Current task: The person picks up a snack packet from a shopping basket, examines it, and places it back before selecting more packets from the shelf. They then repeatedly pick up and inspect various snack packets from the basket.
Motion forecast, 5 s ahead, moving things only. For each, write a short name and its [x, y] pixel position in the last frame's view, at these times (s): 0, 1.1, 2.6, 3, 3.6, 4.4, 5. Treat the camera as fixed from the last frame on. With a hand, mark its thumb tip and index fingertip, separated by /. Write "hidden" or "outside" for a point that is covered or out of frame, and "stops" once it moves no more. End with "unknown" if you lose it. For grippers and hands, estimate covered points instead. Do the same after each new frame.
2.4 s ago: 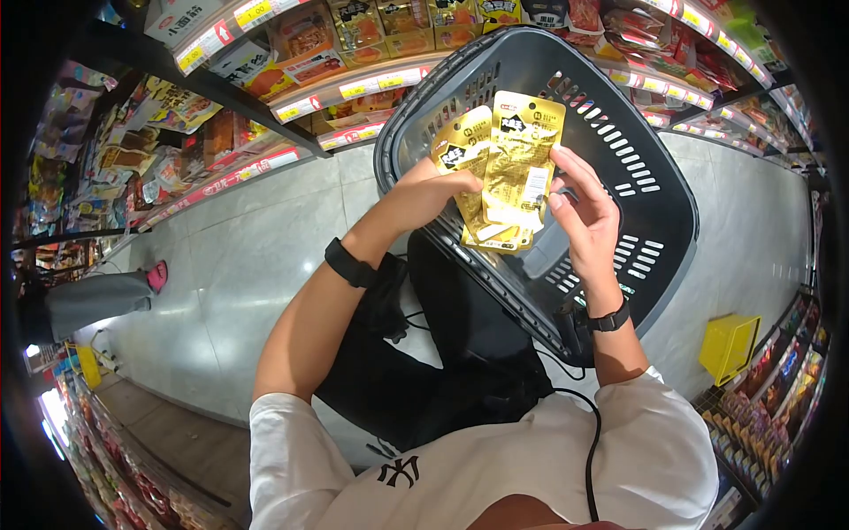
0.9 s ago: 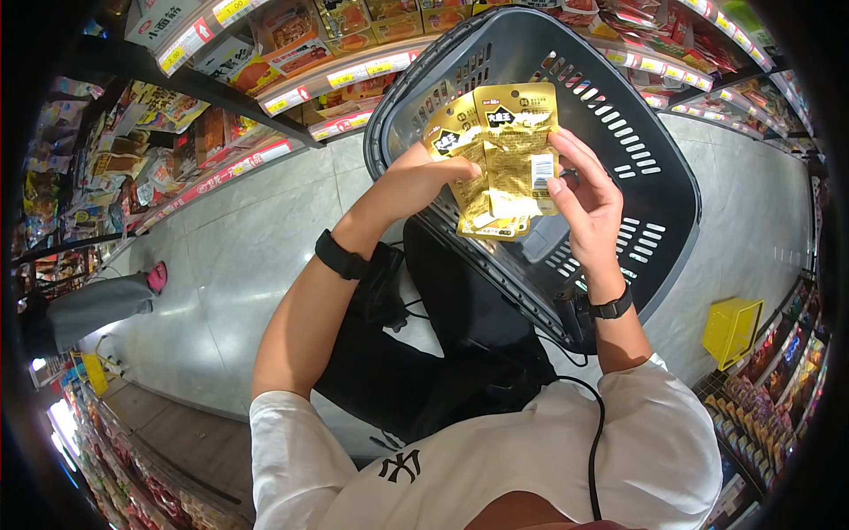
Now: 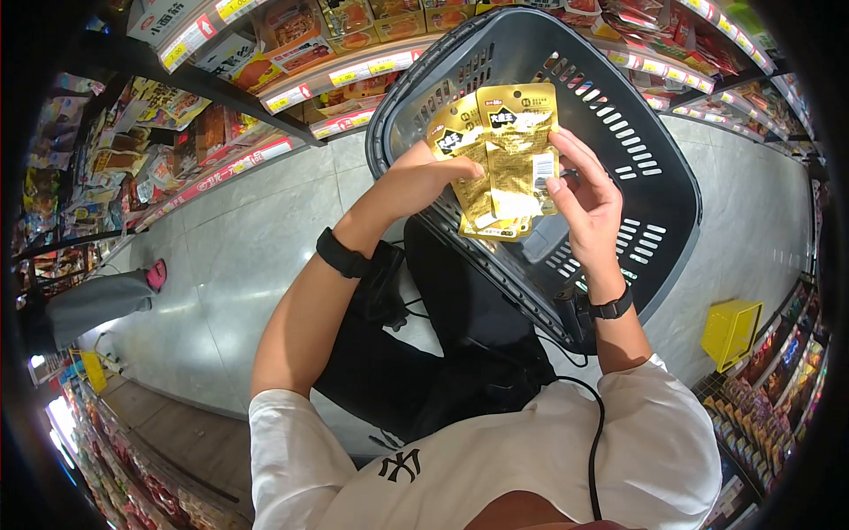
gold snack packet: [520, 150] [540, 77] hidden hidden hidden hidden hidden
bunch of gold snack packets: [463, 152] [488, 154] [489, 146] [474, 114] [478, 129] [482, 134] [483, 139]
left hand: [481, 170]/[486, 138] [493, 181]/[482, 178] [484, 175]/[472, 175] [502, 152]/[508, 134] [479, 113]/[498, 133] [486, 121]/[503, 141] [489, 127]/[500, 146]
right hand: [548, 183]/[555, 138] [538, 90]/[538, 67] [521, 75]/[526, 24] [533, 178]/[538, 146] [532, 188]/[540, 170] [534, 196]/[541, 170] [531, 197]/[540, 172]

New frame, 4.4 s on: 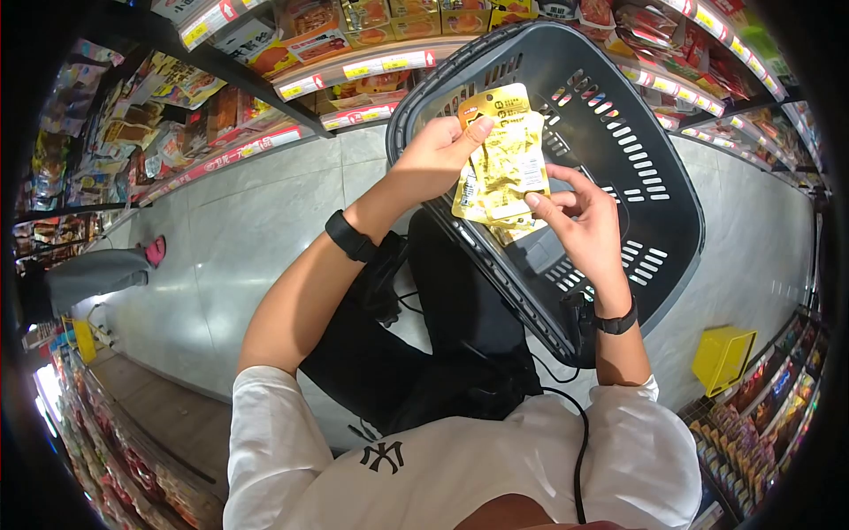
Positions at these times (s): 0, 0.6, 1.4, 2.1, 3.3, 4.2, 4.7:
gold snack packet: [511, 167] [511, 169] [512, 170] [512, 171] [512, 172] [519, 171] [560, 123]
bunch of gold snack packets: [486, 135] [486, 140] [486, 141] [486, 142] [486, 143] [496, 165] [499, 172]
left hand: [491, 122]/[507, 143] [493, 128]/[504, 148] [494, 132]/[505, 148] [494, 133]/[505, 149] [495, 132]/[501, 154] [517, 171]/[508, 172] [503, 186]/[512, 167]
right hand: [532, 199]/[542, 175] [530, 201]/[541, 177] [529, 202]/[541, 178] [529, 203]/[540, 177] [529, 203]/[539, 179] [516, 205]/[534, 159] [556, 142]/[552, 130]

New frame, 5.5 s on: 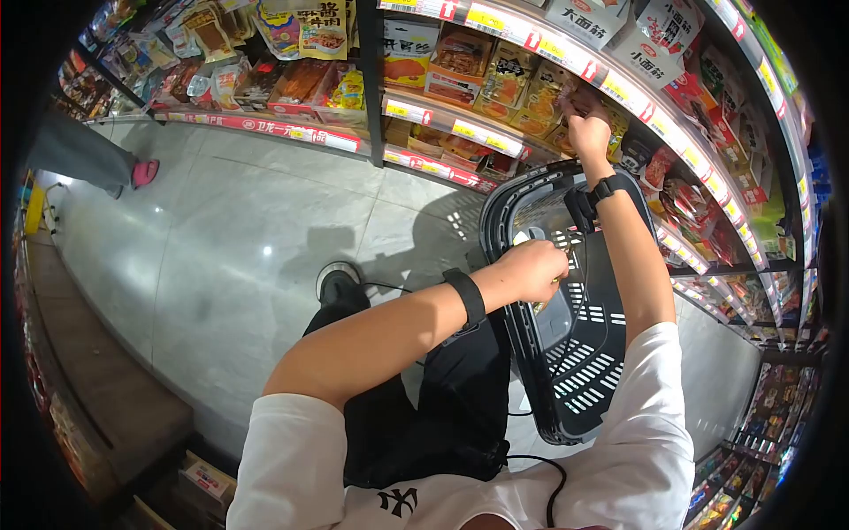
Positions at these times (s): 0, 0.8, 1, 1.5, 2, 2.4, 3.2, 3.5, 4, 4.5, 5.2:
bunch of gold snack packets: [549, 278] [554, 291] [533, 308] [461, 290] [432, 220] [464, 156] [535, 148] [527, 146] [502, 126] [505, 129] [510, 134]
left hand: [552, 285]/[557, 278] [548, 302]/[558, 292] [529, 317]/[540, 305] [451, 297]/[459, 278] [424, 226]/[433, 207] [454, 157]/[461, 152] [514, 141]/[502, 106] [500, 147]/[491, 134] [486, 144]/[482, 134] [486, 147]/[486, 137] [490, 152]/[488, 140]
right hand: [562, 99]/[575, 92] [641, 242]/[659, 242] [626, 230]/[646, 227] [530, 163]/[543, 147] [483, 226]/[475, 204] [492, 189]/[501, 162] [518, 174]/[527, 155] [525, 168]/[534, 148] [535, 159]/[539, 149] [541, 158]/[540, 149] [527, 167]/[533, 154]

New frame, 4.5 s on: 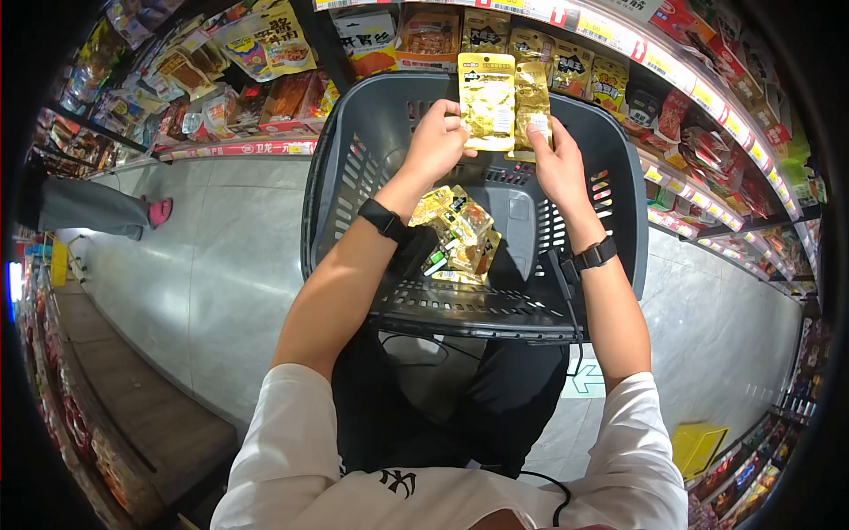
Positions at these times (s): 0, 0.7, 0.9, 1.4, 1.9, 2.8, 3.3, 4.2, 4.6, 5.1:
bunch of gold snack packets: [487, 102] [494, 107] [494, 108] [471, 99] [480, 102] [496, 105] [504, 107] [462, 126] stops
left hand: [469, 126]/[468, 114] [475, 130]/[472, 118] [478, 131]/[473, 119] [462, 123]/[454, 111] [467, 126]/[458, 113] [479, 130]/[471, 117] [485, 133]/[477, 119] [471, 120]/[488, 120] [468, 116]/[493, 112] [464, 107]/[471, 111]
right hand: [532, 126]/[530, 117] [518, 138]/[525, 123] [518, 138]/[526, 124] [540, 124]/[540, 117] [545, 120]/[536, 117] [527, 123]/[523, 120] [528, 124]/[523, 123] [480, 157]/[490, 135] [500, 145]/[501, 157] [501, 149]/[499, 150]

